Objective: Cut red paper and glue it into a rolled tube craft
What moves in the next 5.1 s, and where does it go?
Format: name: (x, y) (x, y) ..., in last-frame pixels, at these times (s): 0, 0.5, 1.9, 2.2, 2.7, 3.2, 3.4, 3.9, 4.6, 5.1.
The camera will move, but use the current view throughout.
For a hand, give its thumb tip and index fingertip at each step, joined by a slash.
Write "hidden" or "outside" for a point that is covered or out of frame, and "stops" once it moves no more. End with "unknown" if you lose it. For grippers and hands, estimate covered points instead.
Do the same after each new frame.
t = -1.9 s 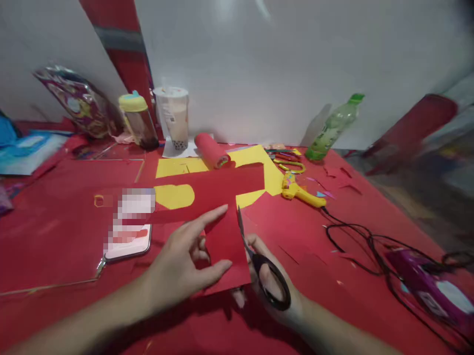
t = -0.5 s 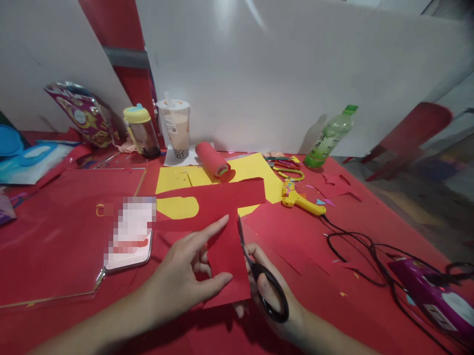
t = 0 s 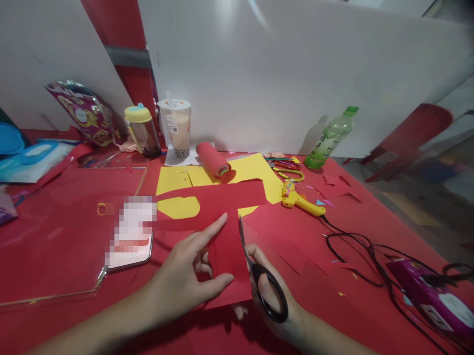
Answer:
red paper sheet: (226, 249) (228, 252) (227, 250) (229, 255) (230, 256) (227, 255) (227, 255) (228, 261) stops
left hand: (226, 272)/(222, 215) (228, 275)/(222, 218) (227, 272)/(222, 216) (231, 279)/(225, 218) (231, 280)/(225, 221) (227, 281)/(226, 219) (226, 280)/(226, 218) (227, 288)/(228, 222) stops
right hand: (259, 274)/(244, 271) (261, 272)/(243, 268) (258, 274)/(249, 268) (258, 271)/(247, 264) (258, 270)/(247, 267) (258, 271)/(249, 266) (258, 272)/(250, 267) (261, 269)/(250, 266) (266, 271)/(252, 270) (270, 272)/(251, 271)

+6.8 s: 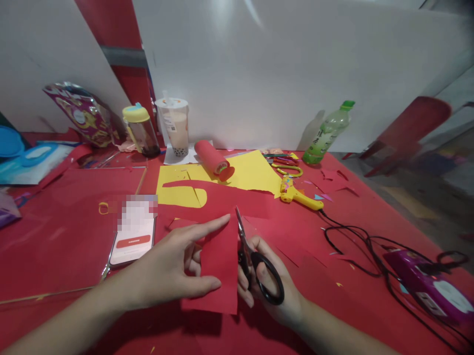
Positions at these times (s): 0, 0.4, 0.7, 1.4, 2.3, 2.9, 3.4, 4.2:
black-handled scissors: (253, 258) (253, 260) (253, 260) (253, 262) (249, 265) (246, 271) (239, 268) (240, 281)
red paper sheet: (218, 256) (214, 258) (214, 259) (212, 263) (202, 265) (192, 271) (185, 265) (173, 286)
left hand: (217, 279)/(222, 217) (210, 276)/(220, 224) (210, 280)/(224, 229) (208, 286)/(227, 227) (193, 288)/(219, 230) (176, 292)/(214, 234) (171, 283)/(207, 230) (161, 315)/(209, 249)
right hand: (259, 263)/(251, 260) (260, 267)/(251, 260) (261, 266)/(251, 260) (262, 267)/(248, 264) (258, 273)/(247, 266) (254, 282)/(243, 271) (252, 266)/(235, 274) (254, 292)/(238, 280)

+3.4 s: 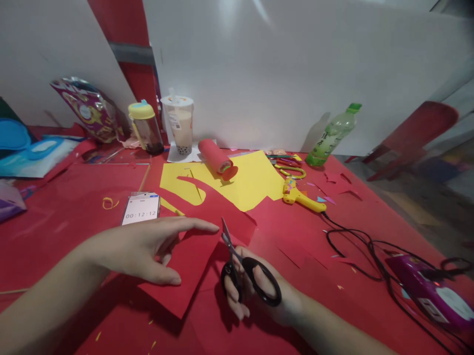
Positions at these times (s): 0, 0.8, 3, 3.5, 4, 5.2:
black-handled scissors: (244, 266) (245, 279) (245, 284) (245, 283) (244, 283) (241, 281)
red paper sheet: (190, 261) (179, 281) hidden hidden (173, 289) (171, 288)
left hand: (176, 278)/(212, 228) (167, 309)/(214, 246) unknown
right hand: (257, 265)/(239, 272) (260, 290)/(243, 278) (263, 295)/(245, 281) (260, 295)/(244, 283) (258, 293)/(243, 284) (249, 290)/(243, 284)

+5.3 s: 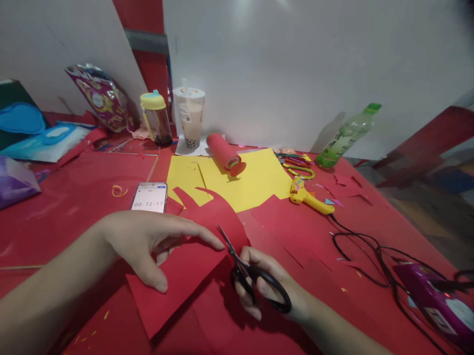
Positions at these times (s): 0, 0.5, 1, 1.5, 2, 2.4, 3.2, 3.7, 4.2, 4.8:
red paper sheet: (182, 274) (181, 274) (180, 274) (174, 277) (175, 283) (175, 287) (180, 283) stops
left hand: (164, 301)/(222, 247) (158, 313)/(222, 247) (152, 319)/(221, 248) (135, 323)/(218, 253) unknown
right hand: (259, 283)/(250, 277) (259, 284)/(251, 276) (257, 287)/(252, 276) (256, 295)/(254, 277) (260, 295)/(251, 282) (256, 295)/(248, 285) (263, 271)/(250, 278) (266, 277)/(250, 278) (264, 283)/(252, 279) (259, 280)/(251, 279)

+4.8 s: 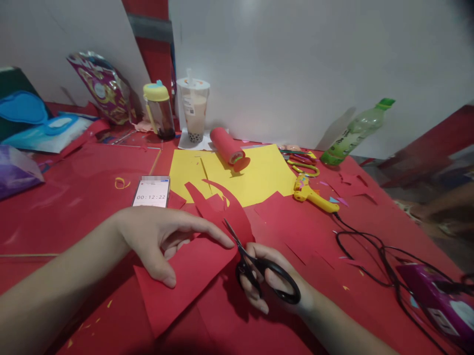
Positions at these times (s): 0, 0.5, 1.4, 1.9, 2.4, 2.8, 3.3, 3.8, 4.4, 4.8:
black-handled scissors: (256, 266) (256, 266) (256, 273) (254, 279) (251, 282) (248, 281) (248, 279) (247, 279) (244, 279) (252, 251)
red paper sheet: (188, 272) (188, 272) (182, 277) (173, 281) (170, 283) (172, 283) (172, 284) (172, 284) stops
left hand: (183, 295)/(228, 246) (184, 294)/(228, 245) (165, 308)/(224, 256) (147, 318)/(224, 271) (155, 302)/(206, 258) (150, 294)/(199, 253) (154, 311)/(208, 269) (153, 324)/(210, 275) (159, 322)/(206, 289) (161, 313)/(206, 288)
right hand: (267, 274)/(257, 273) (267, 272)/(257, 271) (266, 285)/(260, 280) (264, 297)/(263, 285) (260, 301)/(258, 284) (256, 299)/(257, 283) (249, 298)/(258, 280) (250, 295)/(254, 280) (246, 298)/(254, 278) (263, 260)/(255, 258)

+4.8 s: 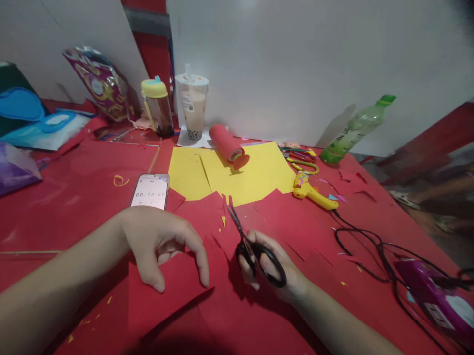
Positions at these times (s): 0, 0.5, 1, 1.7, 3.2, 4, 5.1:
black-handled scissors: (252, 248) (251, 252) (284, 216) (288, 213) (291, 214) stops
red paper sheet: (171, 286) (201, 287) (242, 219) stops
left hand: (162, 311)/(206, 286) (186, 289)/(226, 287) (224, 217)/(220, 205) (231, 219)/(226, 220) (230, 220)/(225, 220) (226, 219)/(216, 224) (228, 219)/(219, 223)
right hand: (262, 258)/(255, 255) (233, 271)/(254, 252) (267, 221)/(288, 222) (271, 217)/(287, 220) (272, 217)/(291, 219) stops

